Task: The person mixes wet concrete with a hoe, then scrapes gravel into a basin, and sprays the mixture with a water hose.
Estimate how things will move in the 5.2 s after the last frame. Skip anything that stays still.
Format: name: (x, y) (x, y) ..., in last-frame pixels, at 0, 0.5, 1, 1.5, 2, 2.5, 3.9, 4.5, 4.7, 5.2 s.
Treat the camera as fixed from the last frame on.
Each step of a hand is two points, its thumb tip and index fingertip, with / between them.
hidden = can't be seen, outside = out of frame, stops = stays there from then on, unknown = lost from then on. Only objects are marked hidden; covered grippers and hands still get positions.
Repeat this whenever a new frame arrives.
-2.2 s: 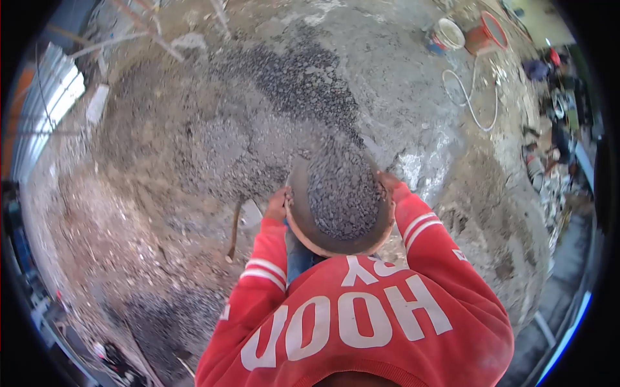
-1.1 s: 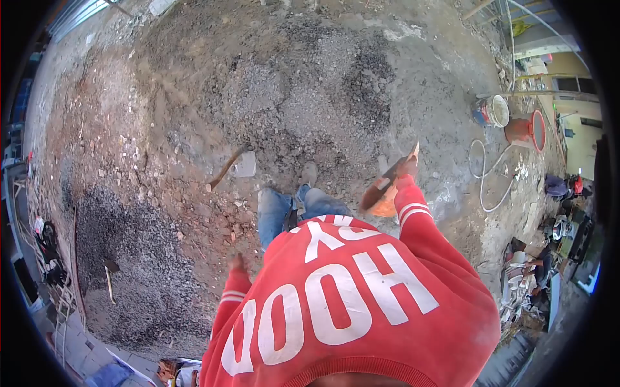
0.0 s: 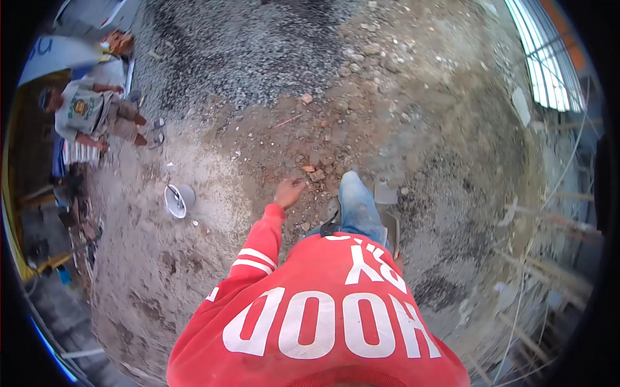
orange plastic basin: (389, 232) (372, 137) outside (206, 0) (196, 14) (213, 34) (205, 31) stops
hoe with pale wooden handle: outside outside outside outside outside outside outside outside outside (206, 15)
left hand: (307, 182)/(302, 176) (264, 144)/(263, 147) (237, 107)/(240, 110) (188, 23)/(187, 29) (186, 24)/(180, 30) (209, 44)/(203, 50) outside outside outside/(195, 4) (194, 24)/(193, 28)
right hand: (390, 260)/(397, 254) (386, 151)/(389, 147) outside outside outside outside outside outside outside (203, 17)/(203, 18)

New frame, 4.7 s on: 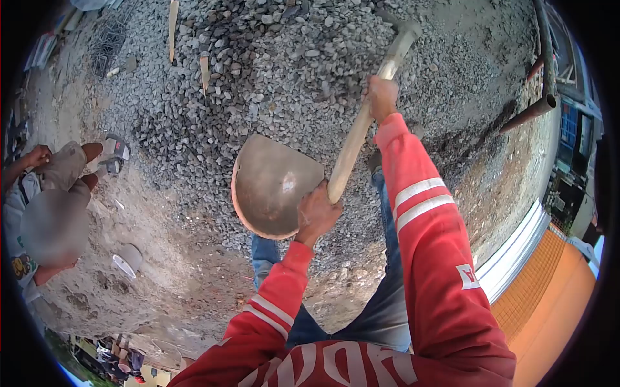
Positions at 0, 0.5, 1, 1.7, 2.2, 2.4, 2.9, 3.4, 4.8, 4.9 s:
hoe with pale wooden handle: (368, 111) (307, 192) (354, 174) (413, 135) (384, 159) (382, 162) (367, 174) (283, 233) (282, 218) (273, 234)
left hand: (337, 202)/(327, 187) (265, 279)/(258, 266) (279, 254)/(277, 240) (363, 198)/(360, 182) (349, 228)/(344, 215) (346, 229)/(345, 215) (321, 243)/(319, 223) (246, 296)/(242, 284) (242, 290)/(237, 277) (236, 301)/(230, 289)
right hand: (370, 77)/(370, 81) (301, 185)/(300, 188) (348, 171)/(353, 172) (424, 111)/(424, 115) (394, 129)/(392, 133) (388, 132)/(388, 131) (379, 141)/(373, 145) (283, 217)/(284, 218) (278, 212)/(276, 214) (270, 227)/(269, 228)

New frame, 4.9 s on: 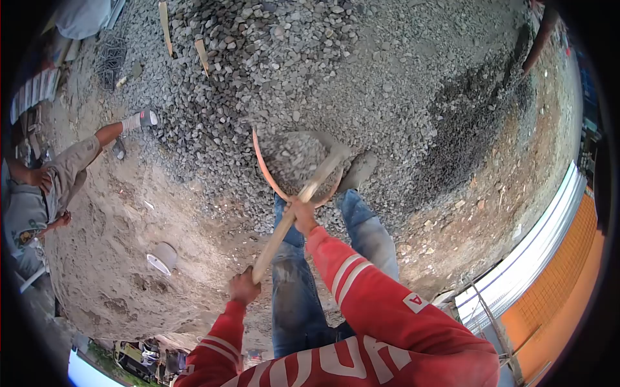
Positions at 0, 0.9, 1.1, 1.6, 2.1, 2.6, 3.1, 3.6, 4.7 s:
orange plastic basin: (295, 166) (295, 166) (295, 166) (295, 166) (295, 166) (295, 166) (290, 177) (295, 181) (295, 188)
hoe with pale wooden handle: (298, 206) (399, 136) (357, 161) (271, 229) (351, 178) (397, 117) stops
left hand: (259, 283)/(253, 269) (350, 208)/(348, 192) (297, 231)/(297, 215) (213, 273)/(212, 264) (282, 247)/(277, 233) (288, 182)/(278, 177) (256, 134)/(254, 139) (260, 153)/(252, 157) (267, 153)/(264, 160)
right hand: (292, 196)/(291, 197) (407, 116)/(407, 119) (359, 147)/(358, 149) (268, 221)/(268, 222) (344, 177)/(344, 178) (356, 182)/(357, 181) (338, 176)/(332, 178) (332, 193)/(326, 197) (339, 192)/(328, 191)

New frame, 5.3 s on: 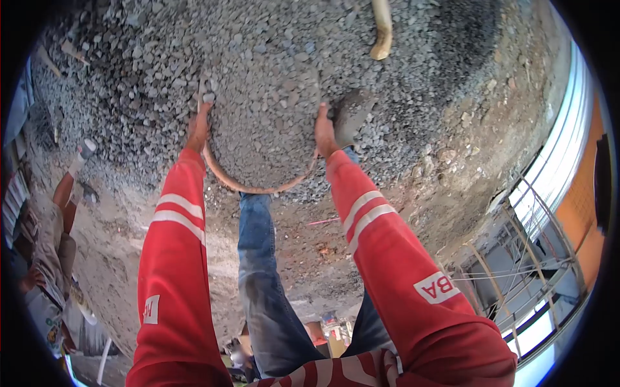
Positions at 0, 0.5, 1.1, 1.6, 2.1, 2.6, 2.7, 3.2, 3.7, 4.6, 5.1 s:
orange plastic basin: (262, 131) (253, 178) (308, 265) (318, 324) (264, 336) (221, 345) (214, 344) (212, 353) (246, 350) (322, 343) (361, 343)
left hand: (207, 102)/(208, 116) (161, 185)/(175, 171) (315, 346)/(290, 315) (316, 354)/(303, 342) (285, 356)/(278, 351) (259, 363)/(254, 361) (253, 360)/(248, 359) (248, 363)/(247, 362) (274, 359)/(273, 359) (344, 347)/(342, 346) (382, 345)/(381, 345)
right hand: (324, 104)/(318, 119) (347, 179)/(334, 175) (378, 301)/(351, 268) (357, 352)/(345, 339) (270, 368)/(257, 357) (214, 371)/(204, 357) (205, 370)/(194, 355) (202, 375)/(194, 360) (238, 370)/(230, 359) (321, 359)/(312, 355) (369, 355)/(365, 350)

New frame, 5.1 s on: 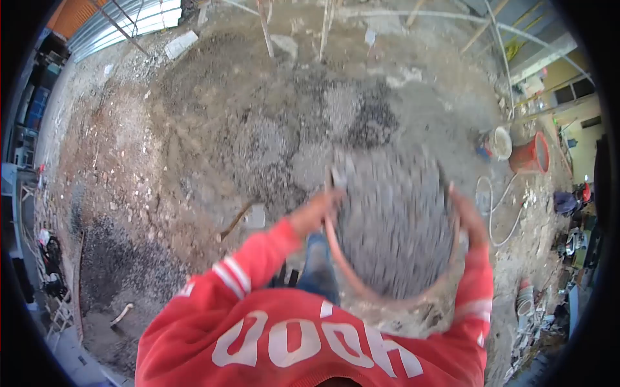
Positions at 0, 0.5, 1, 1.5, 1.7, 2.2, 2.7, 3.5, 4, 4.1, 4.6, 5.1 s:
orange plastic basin: (392, 224) (342, 227) (324, 175) (281, 213) (283, 185) (368, 280) (319, 309) (383, 333) stops
left hand: (341, 192)/(338, 200) (315, 182)/(313, 192) (266, 147)/(273, 152) (222, 210)/(224, 207) (216, 194)/(218, 191) (256, 254)/(256, 250) (283, 195)/(285, 196) (378, 249)/(372, 245) (500, 279)/(500, 275) (508, 277)/(507, 274) (484, 251)/(481, 252) (532, 216)/(530, 213)
right hand: (453, 184)/(440, 192) (389, 196)/(387, 208) (377, 148)/(371, 152) (325, 216)/(325, 205) (332, 207)/(338, 192) (356, 308)/(360, 315) (328, 335)/(328, 331) (386, 355)/(383, 353) (412, 338)/(409, 336) (424, 340)/(422, 339) (515, 293)/(514, 293) (519, 267)/(516, 268)

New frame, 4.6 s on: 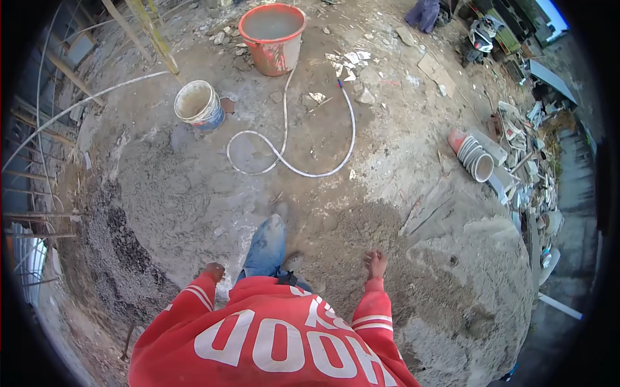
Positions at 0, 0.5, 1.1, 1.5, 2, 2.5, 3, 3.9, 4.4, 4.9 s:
white water hose with blue nozzle: (280, 157) (280, 157) (280, 157) (280, 156) (276, 140) (279, 164) (197, 191) (179, 299) (166, 297) (145, 302)
left hand: (223, 266)/(225, 267) (272, 132)/(268, 130) (300, 158)/(300, 164) (322, 150)/(323, 156) (385, 220)/(386, 224) (315, 238)/(311, 239) (290, 309)/(289, 308) (274, 379)/(277, 374) (112, 369)/(111, 362) (88, 344)/(87, 337)
right hand: (372, 253)/(371, 251) (352, 199)/(353, 202) (347, 102)/(350, 104) (336, 93)/(339, 96) (361, 98)/(364, 100) (310, 135)/(312, 135) (184, 223)/(198, 218) (132, 345)/(137, 343) (128, 374)/(130, 372) (106, 357)/(110, 356)

